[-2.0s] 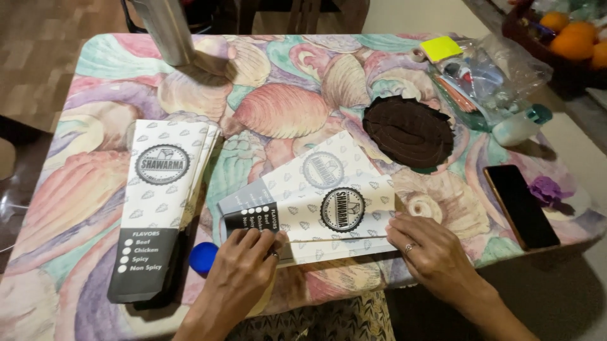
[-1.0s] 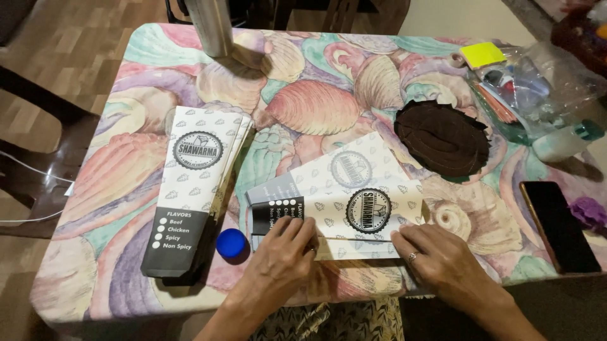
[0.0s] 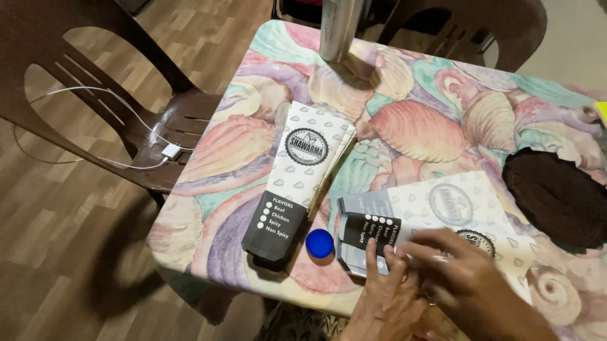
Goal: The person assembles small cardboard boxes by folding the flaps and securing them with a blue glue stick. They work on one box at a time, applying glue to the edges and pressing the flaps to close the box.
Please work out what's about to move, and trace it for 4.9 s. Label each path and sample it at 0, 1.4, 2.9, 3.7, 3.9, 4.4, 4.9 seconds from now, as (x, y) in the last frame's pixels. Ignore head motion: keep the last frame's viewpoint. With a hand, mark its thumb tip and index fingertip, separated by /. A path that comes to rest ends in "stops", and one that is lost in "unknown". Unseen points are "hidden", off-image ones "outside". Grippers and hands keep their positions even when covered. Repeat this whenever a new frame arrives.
blue bottle cap: (320, 243) (496, 239) hidden (518, 285) (441, 233) (420, 214) (551, 260)
folded shawarma paper sleeve: (436, 248) (428, 245) (437, 246) (442, 238) (425, 244) (427, 245) (442, 251)
left hand: (421, 296)/(424, 275) (425, 291)/(438, 270) (415, 299)/(448, 262) (445, 299)/(454, 266) (424, 299)/(453, 271) (418, 294)/(450, 271) (414, 279)/(430, 268)
right hand: (419, 278)/(400, 247) (498, 258)/(491, 237) (421, 229)/(408, 219) (516, 303)/(510, 283) (446, 250)/(437, 235) (462, 258)/(414, 225) (543, 266)/(543, 246)

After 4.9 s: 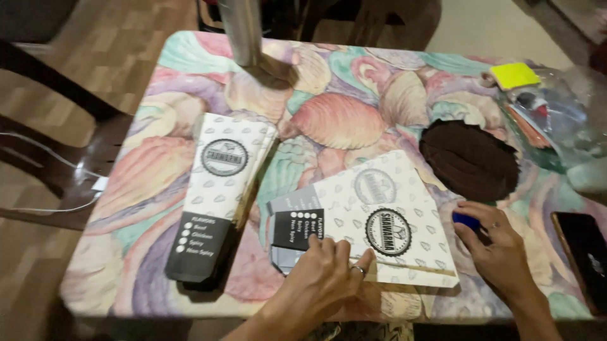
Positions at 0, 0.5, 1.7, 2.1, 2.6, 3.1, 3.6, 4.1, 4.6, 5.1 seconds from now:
folded shawarma paper sleeve: (358, 237) (354, 210) (219, 184) (216, 196) stops
unfolded shawarma paper sheet: (354, 194) (354, 194) (354, 194) (354, 194) (360, 220) stops
left hand: (347, 267)/(361, 253) (333, 220)/(331, 219) (244, 225)/(200, 194) (254, 213)/(211, 178) (302, 277)/(281, 213) (259, 283)/(276, 238) (303, 280)/(274, 259) (304, 283)/(285, 244) (302, 281)/(284, 236) (300, 279)/(285, 235)
right hand: (459, 227)/(457, 209) (459, 232)/(459, 212) (456, 225)/(472, 207) (385, 292)/(384, 264) (426, 287)/(433, 240) (431, 286)/(437, 239) (435, 285)/(440, 249) (431, 294)/(438, 243) (359, 282)/(363, 268) (360, 277)/(362, 265)

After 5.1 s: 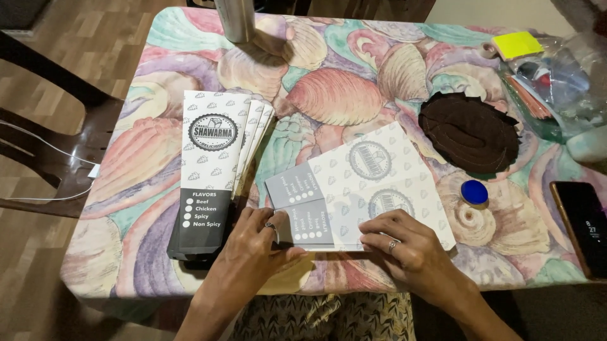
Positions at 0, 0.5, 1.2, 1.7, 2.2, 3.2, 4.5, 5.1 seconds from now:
left hand: (300, 255)/(283, 212) (301, 250)/(284, 215) (301, 255)/(281, 214) (302, 253)/(281, 214) (302, 252)/(283, 213) (304, 260)/(282, 211) (290, 244)/(288, 237) (290, 241)/(284, 243)
right hand: (360, 249)/(362, 238) (354, 254)/(360, 240) (356, 245)/(357, 237) (352, 254)/(357, 241) (352, 248)/(357, 240) (350, 245)/(356, 237) (335, 253)/(338, 243) (335, 249)/(337, 239)

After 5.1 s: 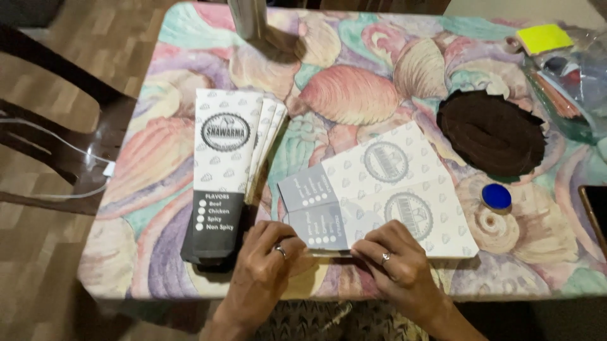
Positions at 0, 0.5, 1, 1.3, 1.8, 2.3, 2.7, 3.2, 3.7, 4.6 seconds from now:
left hand: (304, 245)/(298, 247) (304, 233)/(293, 242) (298, 235)/(291, 237) (330, 261)/(327, 244) (354, 269)/(356, 236) (372, 289)/(361, 233) (371, 290)/(370, 235) (371, 296)/(366, 232) (376, 299)/(373, 235) (367, 299)/(372, 230)
right hand: (350, 254)/(352, 244) (349, 239)/(353, 239) (350, 240)/(353, 242) (350, 242)/(362, 239) (376, 240)/(383, 238) (389, 241)/(400, 237) (402, 240)/(408, 234) (413, 240)/(422, 232) (418, 239)/(427, 237) (484, 197)/(497, 190)

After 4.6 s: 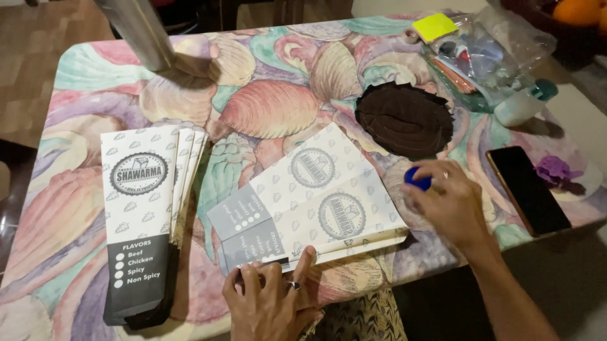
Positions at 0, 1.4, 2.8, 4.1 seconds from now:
blue bottle cap: (418, 178) (322, 256) (270, 270) (252, 258)
unfolded shawarma paper sheet: (306, 203) (301, 206) (293, 213) (295, 209)
left hand: (323, 314)/(308, 248) (322, 307)/(303, 251) (316, 309)/(281, 264) (277, 268)/(258, 255)
right hand: (404, 191)/(414, 181) (318, 276)/(314, 256) (273, 294)/(269, 243) (317, 267)/(309, 256)

